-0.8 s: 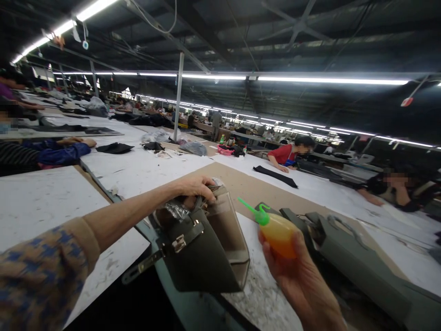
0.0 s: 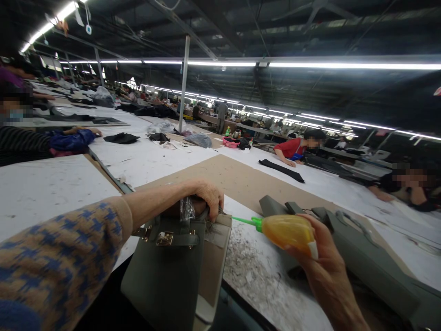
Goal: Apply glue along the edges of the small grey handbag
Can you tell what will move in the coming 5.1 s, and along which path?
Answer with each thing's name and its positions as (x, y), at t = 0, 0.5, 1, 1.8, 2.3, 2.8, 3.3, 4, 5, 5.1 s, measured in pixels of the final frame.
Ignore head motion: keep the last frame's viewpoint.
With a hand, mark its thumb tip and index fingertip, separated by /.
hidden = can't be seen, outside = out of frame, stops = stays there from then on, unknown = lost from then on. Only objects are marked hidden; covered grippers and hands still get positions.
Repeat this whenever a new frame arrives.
glue bottle with green nozzle: (286, 233) (279, 238) (276, 231) (264, 243) (255, 262) (248, 266) (253, 241) (249, 237) stops
small grey handbag: (178, 265) (177, 265) (177, 262) (179, 250) (180, 247) (186, 236) (197, 213) (192, 224) stops
left hand: (212, 223)/(218, 219) (212, 224)/(216, 221) (212, 222)/(214, 222) (210, 218)/(212, 217) (208, 214)/(212, 214) (209, 207)/(211, 207) (218, 205)/(217, 203) (216, 221)/(217, 218) (211, 228)/(213, 222) (210, 228)/(213, 222)
right hand: (287, 239)/(299, 216) (281, 249)/(290, 223) (277, 239)/(287, 220) (265, 250)/(274, 227) (256, 273)/(265, 248) (248, 278)/(257, 251) (254, 243)/(261, 233) (246, 238)/(257, 230) (249, 239)/(258, 231) (250, 239)/(258, 231)

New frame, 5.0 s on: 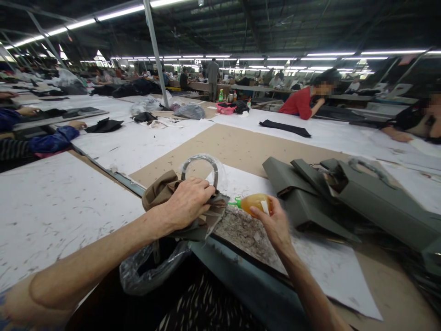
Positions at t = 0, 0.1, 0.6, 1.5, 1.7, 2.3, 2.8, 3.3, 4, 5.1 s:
glue bottle with green nozzle: (255, 204) (255, 204) (256, 211) (255, 220) (255, 224) (251, 240) (254, 239) (251, 244) (254, 237) (244, 228)
small grey handbag: (185, 208) (185, 208) (181, 216) (182, 219) (181, 221) (182, 219) (181, 220) (181, 219) (181, 218) (183, 210)
left hand: (208, 205)/(209, 198) (207, 204)/(210, 198) (206, 215)/(209, 205) (204, 219)/(208, 210) (203, 220)/(208, 209) (204, 220)/(209, 209) (204, 220)/(208, 209) (203, 220)/(208, 209) (204, 220)/(207, 211) (202, 209)/(206, 199)
right hand: (253, 207)/(262, 197) (253, 207)/(262, 197) (257, 212)/(261, 204) (257, 218)/(256, 213) (256, 223)/(256, 215) (255, 240)/(251, 227) (258, 237)/(254, 228) (255, 241)/(250, 234) (254, 237)/(260, 225) (252, 237)/(249, 218)

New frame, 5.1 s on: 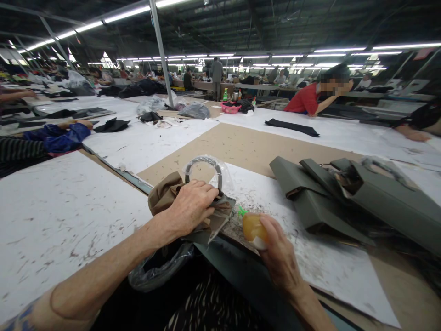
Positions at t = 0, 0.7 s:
glue bottle with green nozzle: (254, 229) (367, 228)
small grey handbag: (193, 210) (189, 198)
left hand: (212, 209)/(215, 199) (205, 189)/(203, 182)
right hand: (262, 238)/(259, 218) (396, 229)/(374, 216)

